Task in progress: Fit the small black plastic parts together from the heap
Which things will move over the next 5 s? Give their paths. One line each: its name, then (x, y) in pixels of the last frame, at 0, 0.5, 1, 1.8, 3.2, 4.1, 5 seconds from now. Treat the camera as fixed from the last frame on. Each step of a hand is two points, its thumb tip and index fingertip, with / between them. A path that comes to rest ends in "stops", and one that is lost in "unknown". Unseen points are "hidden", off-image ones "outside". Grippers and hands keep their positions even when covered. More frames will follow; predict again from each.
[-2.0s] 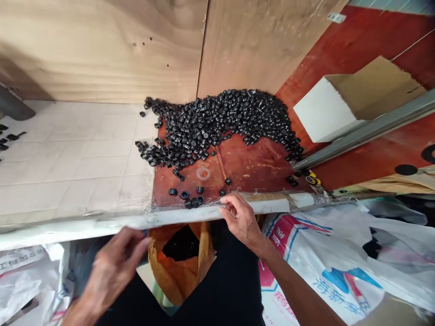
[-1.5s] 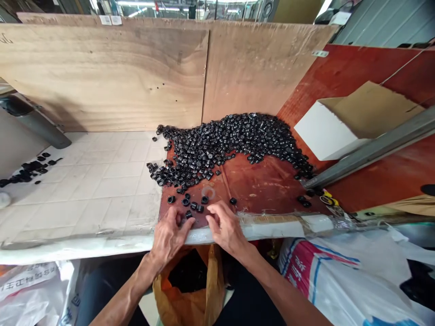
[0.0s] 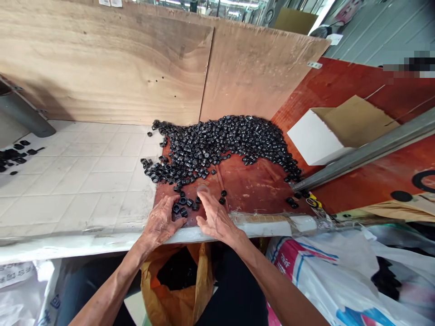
handful of black plastic parts: (185, 207) (186, 215) (188, 255) hidden hidden hidden hidden
left hand: (182, 217)/(180, 199) (182, 220)/(186, 206) (180, 263)/(190, 245) (173, 188)/(150, 171) (181, 208)/(183, 210) (170, 214)/(171, 206) (173, 216)/(175, 205)
right hand: (201, 217)/(195, 193) (192, 223)/(184, 205) (189, 268)/(180, 242) (209, 201)/(210, 184) (195, 204)/(192, 206) (188, 209)/(181, 203) (194, 215)/(185, 208)

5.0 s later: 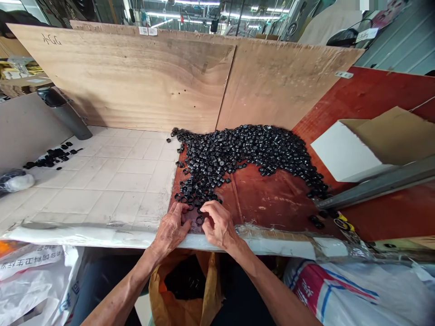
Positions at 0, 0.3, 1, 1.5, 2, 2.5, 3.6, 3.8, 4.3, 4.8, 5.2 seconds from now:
small black plastic part: hidden hidden (211, 209) (208, 212) (194, 214) (193, 215) stops
left hand: (187, 219)/(189, 209) (186, 219)/(187, 210) (190, 219)/(191, 212) (188, 221)/(191, 213) (187, 220)/(190, 209) (188, 222)/(189, 215) (187, 221)/(189, 214) (187, 220)/(189, 213) (186, 219)/(189, 213) (187, 220)/(190, 213) (189, 221)/(191, 218)
right hand: (207, 221)/(200, 213) (199, 221)/(194, 214) (213, 215)/(208, 207) (206, 214)/(202, 208) (197, 219)/(194, 209) (197, 217)/(194, 211) (194, 217)/(201, 231) (195, 221)/(192, 213) (194, 220)/(199, 228) (195, 220)/(193, 218) (196, 220)/(194, 220)

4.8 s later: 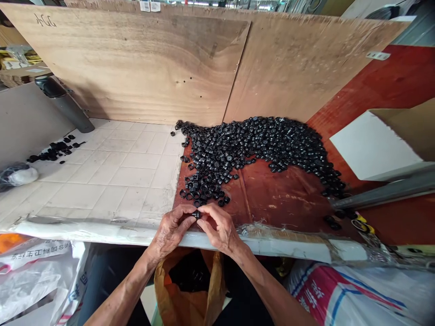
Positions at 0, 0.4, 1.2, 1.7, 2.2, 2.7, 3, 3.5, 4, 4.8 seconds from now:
small black plastic part: (197, 215) (198, 216) (208, 222) (215, 226) stops
left hand: (193, 218)/(195, 211) (195, 219)/(197, 216) (194, 210)/(198, 211) (194, 207)/(191, 198) (198, 210)/(199, 203) stops
right hand: (201, 219)/(199, 216) (203, 218)/(200, 218) (205, 209)/(201, 203) (202, 209)/(201, 204) (203, 206)/(201, 201) (202, 209)/(201, 204) (201, 208)/(200, 207) (202, 208)/(200, 209) (202, 210)/(202, 211) (203, 207)/(202, 209)

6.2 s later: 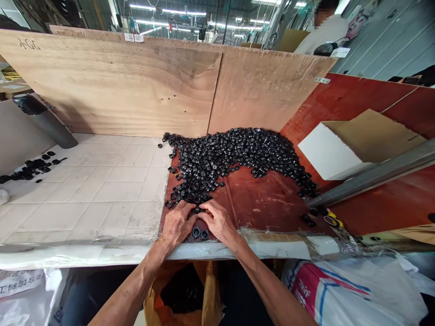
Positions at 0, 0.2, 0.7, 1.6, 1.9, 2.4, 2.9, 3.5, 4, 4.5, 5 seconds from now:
left hand: (194, 214)/(197, 208) (195, 215)/(196, 211) (195, 216)/(194, 208) (198, 216)/(197, 210) (197, 217)/(197, 213) (196, 215)/(195, 210) (196, 215)/(196, 209) (197, 216)/(197, 211) (196, 219)/(199, 226) (190, 207)/(189, 201) (193, 212)/(193, 202)
right hand: (201, 213)/(199, 210) (203, 214)/(197, 210) (202, 213)/(200, 210) (201, 213)/(200, 210) (203, 209)/(202, 219) (204, 210)/(206, 222) (202, 214)/(202, 217) (203, 213)/(202, 213) (202, 218)/(201, 219) (203, 211)/(197, 204) (203, 210)/(199, 206)

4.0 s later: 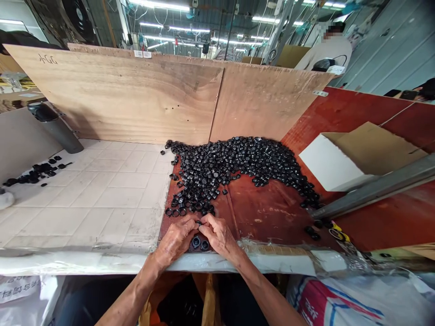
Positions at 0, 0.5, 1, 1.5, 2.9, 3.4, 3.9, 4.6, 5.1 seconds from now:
small black plastic part: hidden hidden (199, 214) (197, 217) (199, 220) (199, 221) (198, 219) (198, 219) (196, 224)
left hand: (197, 228)/(200, 235) (191, 215)/(190, 209) (193, 220)/(194, 210) (192, 224)/(196, 217) (198, 224)/(201, 217) (198, 224)/(201, 218) (197, 222)/(199, 216) (198, 223)/(199, 218) (197, 227)/(201, 225)
right hand: (202, 227)/(201, 228) (203, 219)/(198, 212) (204, 219)/(200, 214) (203, 220)/(200, 218) (204, 221)/(202, 220) (203, 221)/(202, 217) (202, 221)/(202, 223) (202, 223)/(200, 221) (201, 225)/(202, 229)

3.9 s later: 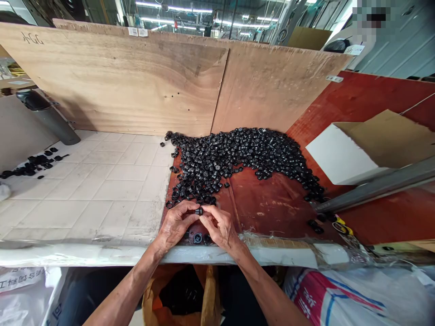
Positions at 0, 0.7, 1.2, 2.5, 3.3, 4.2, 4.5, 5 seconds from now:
small black plastic part: hidden hidden hidden (195, 212) (199, 213) (210, 255) stops
left hand: (197, 215)/(199, 210) (198, 216)/(199, 211) (198, 220)/(201, 218) (194, 218)/(196, 209) (199, 218)/(199, 212) stops

